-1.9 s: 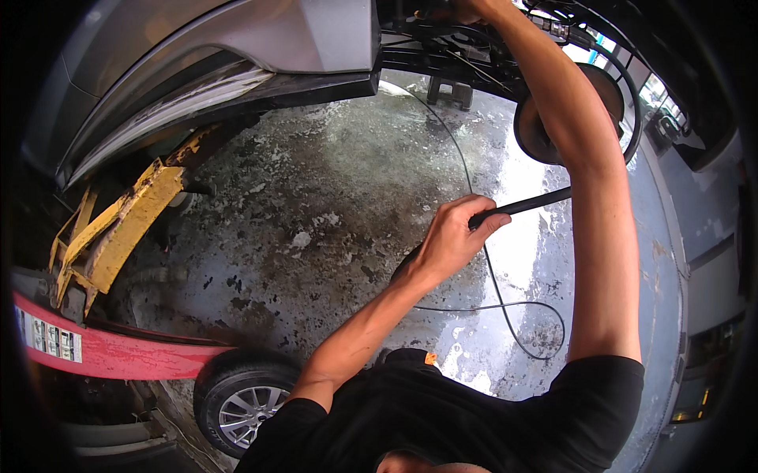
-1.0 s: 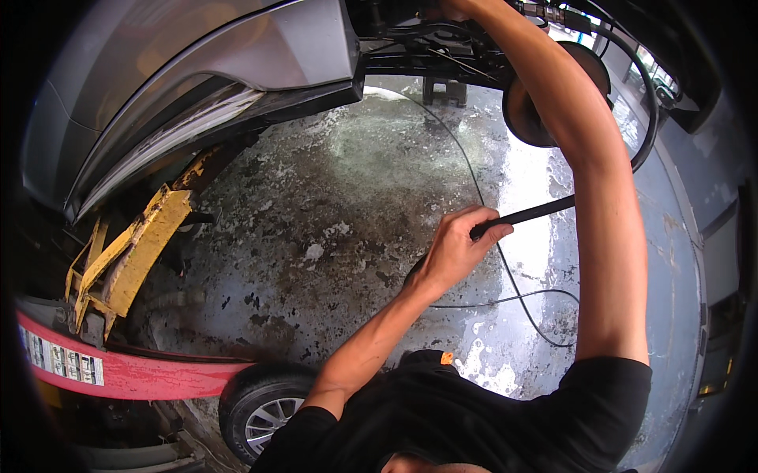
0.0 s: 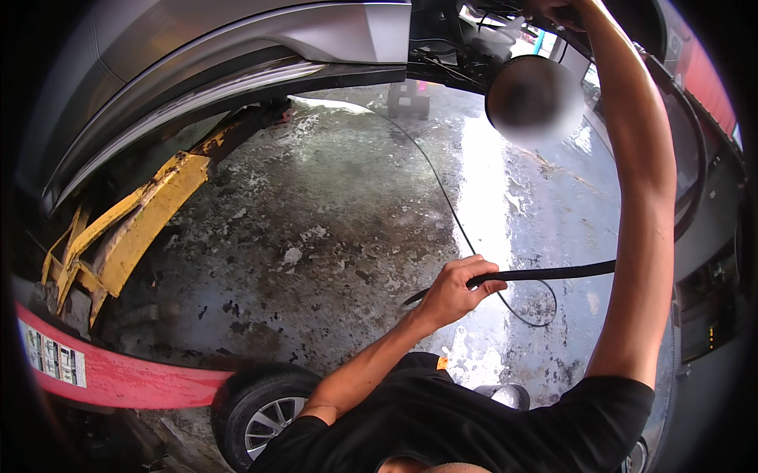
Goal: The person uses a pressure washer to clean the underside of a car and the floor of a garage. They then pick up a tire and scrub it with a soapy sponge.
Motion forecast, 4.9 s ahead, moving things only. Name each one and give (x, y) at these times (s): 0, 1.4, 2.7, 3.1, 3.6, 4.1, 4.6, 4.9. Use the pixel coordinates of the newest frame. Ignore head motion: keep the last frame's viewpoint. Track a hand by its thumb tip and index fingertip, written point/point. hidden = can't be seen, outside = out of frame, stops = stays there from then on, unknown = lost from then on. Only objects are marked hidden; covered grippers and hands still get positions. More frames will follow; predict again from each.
black and red pressure washer gun: (559, 15) (684, 59) (595, 403) (569, 461) outside (548, 432) (526, 389) (531, 393)
black pressure washer hose: (491, 277) (518, 389) (411, 418) (427, 442) (421, 445) (372, 434) (364, 440) (386, 448)
left hand: (505, 287)/(498, 272) (525, 401)/(524, 387) (412, 421)/(411, 415) (428, 448)/(429, 440) (424, 452)/(425, 445) (376, 438)/(374, 432) (369, 443)/(362, 438) (393, 451)/(384, 446)
right hand: (533, 8)/(539, 7) (665, 41)/(672, 47) (581, 421)/(587, 411) (555, 471)/(568, 461) outside/(551, 472) (530, 438)/(537, 431) (515, 395)/(522, 380) (524, 393)/(525, 394)

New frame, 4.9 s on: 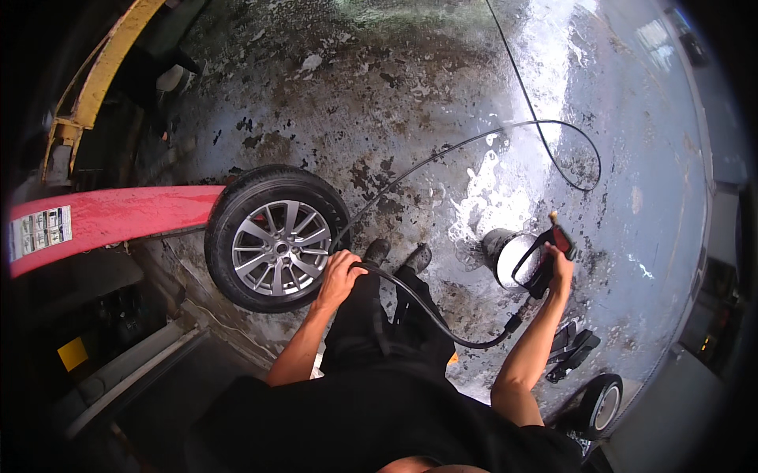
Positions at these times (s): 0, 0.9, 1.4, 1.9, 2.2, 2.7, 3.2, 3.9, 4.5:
black and red pressure washer gun: (553, 248) (511, 224) (513, 183) (481, 187) (486, 175) (459, 177) (440, 198) (429, 293) (432, 284)
black pressure washer hose: (359, 265) (369, 282) (370, 292) (370, 298) (357, 299) (353, 310) (354, 307) (375, 301) (392, 326)
left hand: (366, 270)/(358, 262) (375, 286)/(369, 279) (376, 294)/(370, 289) (374, 301)/(370, 296) (359, 302)/(357, 297) (354, 312)/(354, 307) (355, 286)/(357, 281) (382, 118)/(379, 115) (404, 111)/(401, 105)
right hand: (545, 244)/(545, 246) (509, 225)/(505, 227) (505, 185)/(506, 188) (476, 193)/(477, 193) (471, 181)/(472, 181) (442, 186)/(442, 185) (423, 203)/(424, 205) (418, 301)/(423, 293) (417, 295)/(421, 287)

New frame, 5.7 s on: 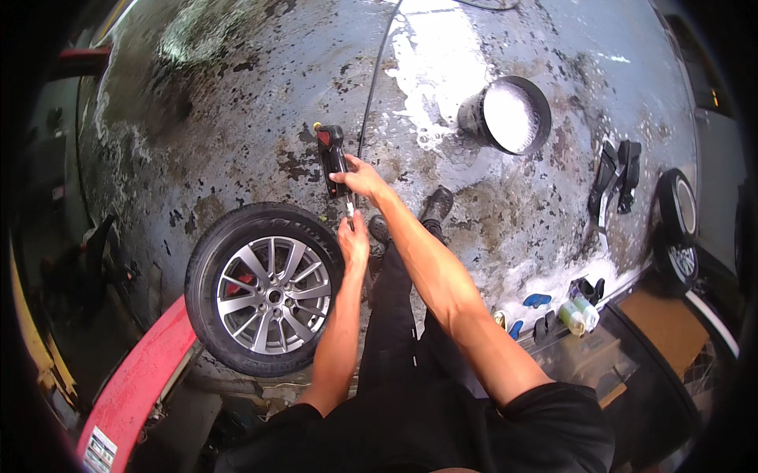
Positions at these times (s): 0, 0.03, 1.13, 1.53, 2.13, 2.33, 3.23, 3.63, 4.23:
black and red pressure washer gun: (332, 154) (328, 156) (349, 158) (374, 139) (374, 139) hidden hidden hidden hidden
black pressure washer hose: (353, 231) (349, 228) (375, 221) (374, 48) stops
left hand: (356, 210)/(358, 222) (352, 207)/(353, 219) (380, 221)/(362, 217) (340, 230)/(339, 234) (350, 29)/(346, 34) (365, 2)/(360, 8) outside outside unknown
right hand: (335, 176)/(345, 157) (336, 181)/(346, 160) (505, 247)/(502, 242) (515, 204)/(511, 209) (543, 126)/(536, 128) (545, 115)/(538, 117) outside outside unknown

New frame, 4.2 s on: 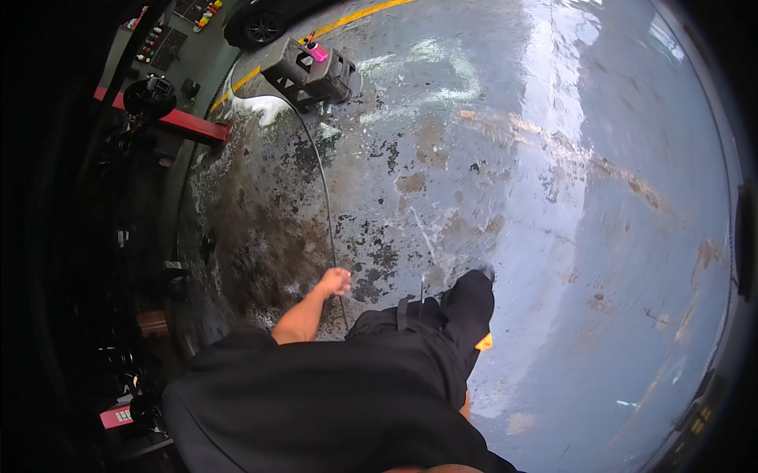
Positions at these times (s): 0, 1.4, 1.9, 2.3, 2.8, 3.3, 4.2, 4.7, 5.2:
left hand: (349, 272)/(350, 272) outside outside outside (240, 20)/(239, 22) (219, 26)/(218, 26) (199, 41)/(200, 43) (202, 56)/(202, 56) (207, 39)/(208, 40)
right hand: (460, 378)/(457, 377) (474, 32)/(475, 35) outside outside (265, 15)/(265, 17) (221, 27)/(220, 29) (198, 35)/(199, 36) (199, 27)/(200, 27) (234, 20)/(233, 21)

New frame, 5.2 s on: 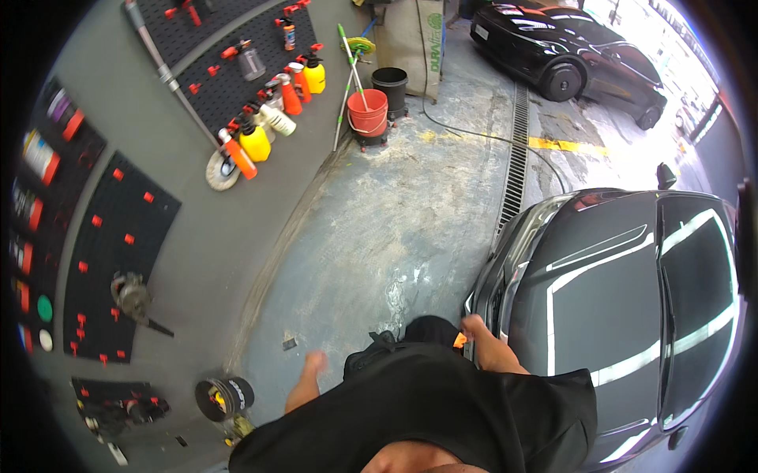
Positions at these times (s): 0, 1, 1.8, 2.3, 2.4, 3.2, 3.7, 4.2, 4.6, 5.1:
left hand: (310, 368)/(313, 371) (370, 65)/(367, 65) (379, 26)/(371, 22) (381, 26)/(373, 20) (379, 26)/(371, 18) (396, 116)/(392, 122) (416, 186)/(413, 194) (453, 210)/(453, 213) (473, 361)/(471, 362) outside
right hand: (444, 332)/(442, 338) (417, 96)/(415, 97) (398, 2)/outside outside outside (387, 109)/(379, 114) (364, 154)/(357, 163) (360, 290)/(358, 307) (331, 348)/(328, 345) (345, 446)/(342, 444)

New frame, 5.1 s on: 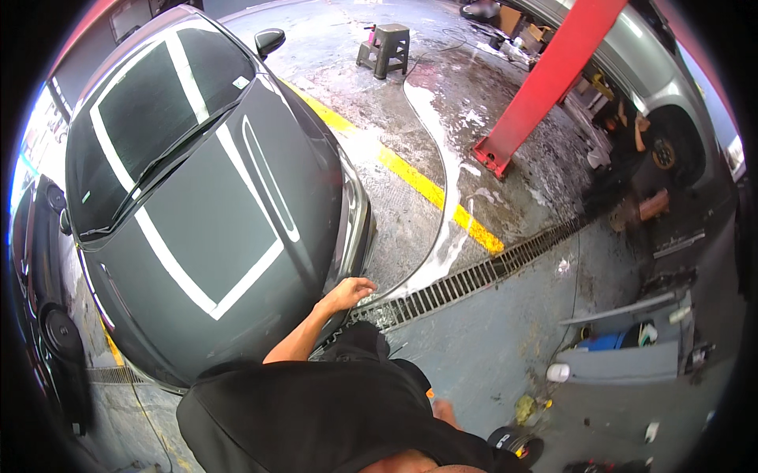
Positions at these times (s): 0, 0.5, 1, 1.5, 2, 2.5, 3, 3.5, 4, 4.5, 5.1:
left hand: (373, 289)/(378, 286) (403, 157)/(404, 153) (369, 117)/(368, 119) (359, 129)/(359, 132) (330, 46)/(328, 48) (337, 48)/(337, 50) (330, 13)/(329, 15) (348, 15)/(347, 17) (360, 6)/(359, 8) outside outside
right hand: (435, 400)/(435, 400) (478, 224)/(479, 227) (468, 185)/(471, 190) (421, 76)/(421, 79) (414, 77)/(417, 83) (395, 32)/(402, 34) (402, 25)/(409, 26) (394, 11)/(395, 13) (406, 12)/(408, 15) (422, 11)/(423, 14) (439, 12)/(440, 14)

